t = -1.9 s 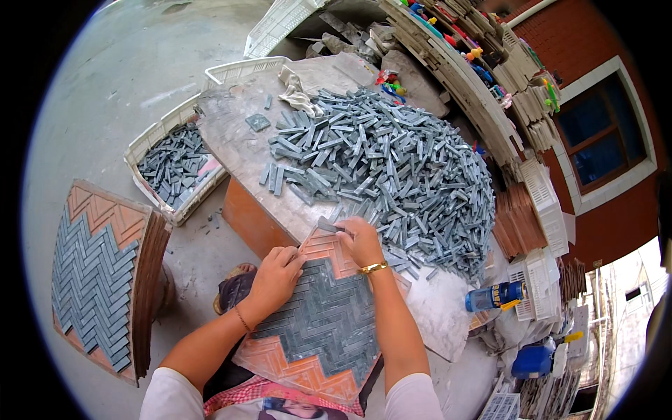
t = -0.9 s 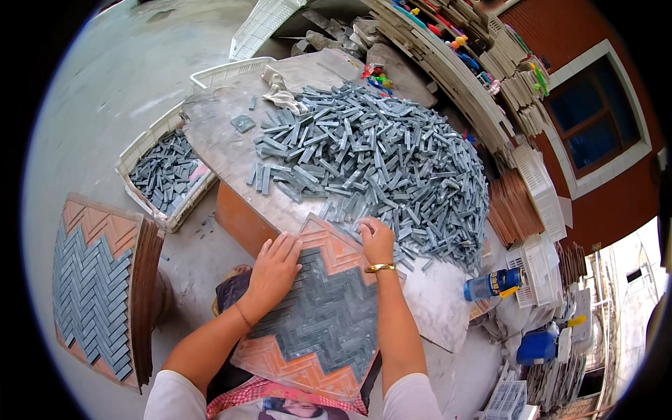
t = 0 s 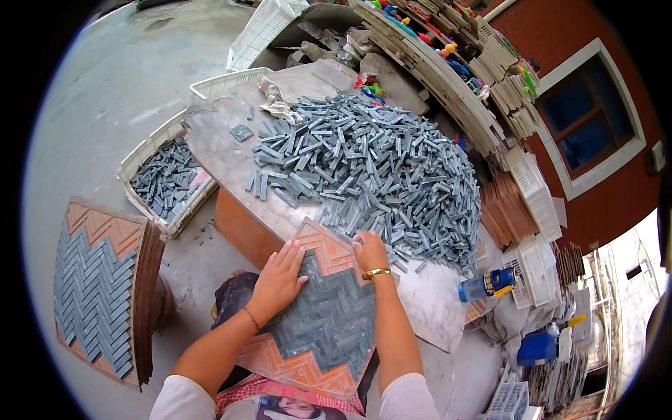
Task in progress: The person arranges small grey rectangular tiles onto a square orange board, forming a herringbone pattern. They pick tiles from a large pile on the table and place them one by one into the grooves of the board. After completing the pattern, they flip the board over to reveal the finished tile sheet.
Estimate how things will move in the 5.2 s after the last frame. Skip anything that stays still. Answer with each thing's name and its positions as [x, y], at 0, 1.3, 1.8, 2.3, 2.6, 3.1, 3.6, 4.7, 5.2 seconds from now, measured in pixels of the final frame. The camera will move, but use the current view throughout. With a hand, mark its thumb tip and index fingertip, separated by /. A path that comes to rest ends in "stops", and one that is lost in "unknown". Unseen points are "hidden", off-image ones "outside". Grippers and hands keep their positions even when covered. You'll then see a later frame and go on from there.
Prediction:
small grey rectangular tile: hidden hidden [372, 231] [323, 259] hidden hidden hidden hidden hidden
small grey rectangular tile: hidden hidden hidden hidden hidden [356, 229] [326, 230] [299, 243] hidden
left hand: [305, 278]/[302, 248] [250, 241]/[251, 232] [249, 261]/[250, 232] [310, 282]/[317, 255] [325, 265]/[324, 238] [329, 284]/[326, 253] unknown
right hand: [355, 243]/[357, 238] [345, 240]/[352, 240] [365, 240]/[373, 238] [323, 271]/[328, 265] [350, 262]/[352, 254] [348, 229]/[359, 228] [329, 240]/[329, 229] [380, 336]/[377, 331] [381, 288]/[379, 284]

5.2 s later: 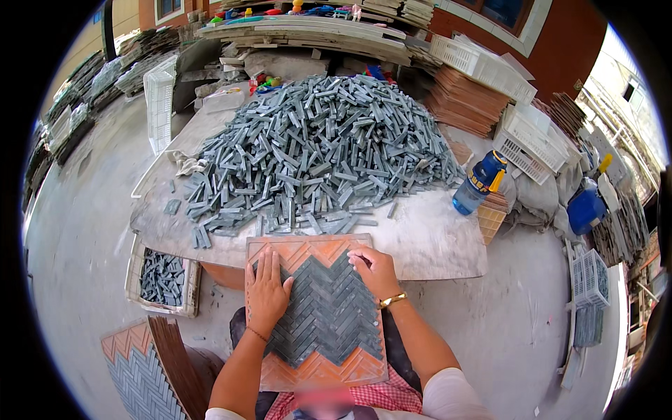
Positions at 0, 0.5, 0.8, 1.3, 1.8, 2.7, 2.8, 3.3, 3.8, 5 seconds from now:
left hand: [291, 280]/[274, 255] [291, 277]/[266, 257] [288, 278]/[264, 260] [286, 277]/[263, 258] [283, 277]/[262, 257] [297, 277]/[295, 256] [293, 271]/[292, 254] [288, 262]/[287, 257] [287, 261]/[286, 257] [340, 325]/[323, 289]
right hand: [353, 258]/[351, 254] [325, 209]/[330, 200] [321, 234]/[318, 231] [311, 255]/[310, 254] [300, 264]/[300, 252] [390, 314]/[388, 313] [387, 316]/[386, 315] [385, 317]/[382, 317] [387, 318]/[385, 318] [395, 325]/[395, 322]

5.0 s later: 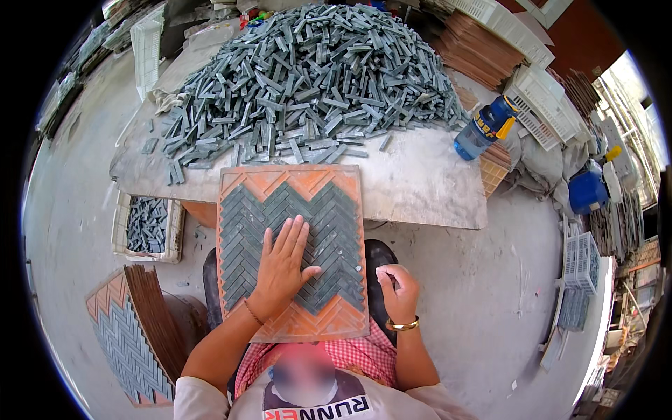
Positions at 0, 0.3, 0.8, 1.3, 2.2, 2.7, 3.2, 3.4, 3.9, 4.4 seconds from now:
small grey rectangular tile: hidden hidden hidden hidden [330, 266] [330, 266] [323, 296] [318, 304] [330, 292] [331, 268]
left hand: [322, 269]/[304, 226] [349, 329]/[346, 287] [344, 329]/[348, 293] [334, 328]/[338, 297] [319, 319]/[304, 281] unknown
right hand: [382, 273]/[382, 270] [383, 281]/[384, 279] [361, 304]/[372, 297] [356, 308]/[368, 294] [342, 263]/[346, 254] [342, 261]/[348, 251] [336, 282]/[338, 279] [329, 293]/[330, 289] [345, 280]/[342, 271] [341, 257]/[344, 253]

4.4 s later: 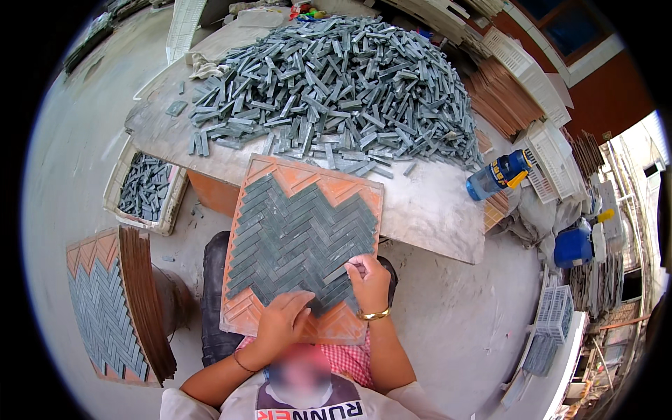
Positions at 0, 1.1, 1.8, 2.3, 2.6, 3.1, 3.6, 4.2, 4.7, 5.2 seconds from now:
small grey rectangular tile: hidden hidden [352, 157] [366, 178] [345, 254] [346, 261] hidden hidden hidden hidden
left hand: [305, 313]/[309, 292] [305, 238]/[299, 200] [309, 239]/[302, 202] [310, 236]/[303, 201] [310, 236]/[303, 200] [308, 234]/[303, 197] [316, 233]/[306, 199] [323, 234]/[313, 198] [217, 213]/[211, 197] [248, 189]/[250, 177]
right hand: [348, 265]/[352, 262] [344, 166]/[350, 148] [346, 180]/[352, 146] [353, 188]/[356, 179] [356, 243]/[351, 244] [358, 262]/[354, 249] [335, 226]/[332, 213] [364, 283]/[363, 273] [391, 279]/[390, 274] [397, 283]/[395, 280]

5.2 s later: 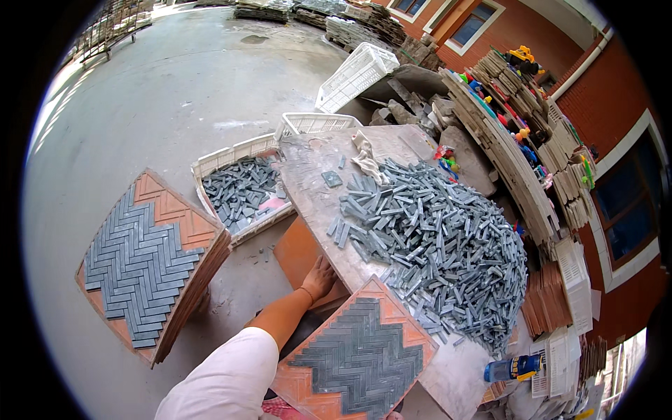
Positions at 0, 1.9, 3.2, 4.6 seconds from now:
empty orange mould board with smooth back: [302, 258] [312, 367] [468, 315] [478, 313]
left hand: [331, 280]/[337, 271] [196, 365]/[52, 297] [431, 206]/[423, 253] [445, 202]/[437, 240]
right hand: [394, 415]/[393, 412] [366, 377]/[378, 370] [521, 360]/[477, 360] [520, 359]/[499, 351]

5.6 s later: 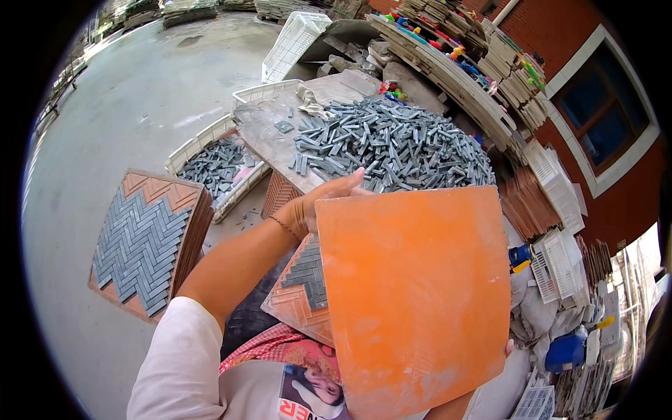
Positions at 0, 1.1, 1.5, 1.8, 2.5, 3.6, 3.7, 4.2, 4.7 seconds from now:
empty orange mould board with smooth back: [416, 294] [358, 275] [352, 276] [349, 279] [344, 279] [345, 284] [344, 282] [343, 283] [348, 280]
left hand: [350, 179]/[379, 206] [304, 255]/[304, 261] [295, 265]/[279, 266] [290, 272]/[273, 271] [340, 211]/[346, 197] [306, 252]/[303, 228] [306, 249]/[305, 233] [308, 242]/[308, 232] [315, 249]/[317, 245]
right hand: [503, 349]/[495, 324] [410, 324]/[408, 305] [387, 317]/[394, 329] [380, 323]/[390, 334] [404, 252]/[411, 242] [383, 311]/[395, 305] [384, 310]/[386, 306] [380, 299]/[387, 304] [382, 302]/[379, 291]

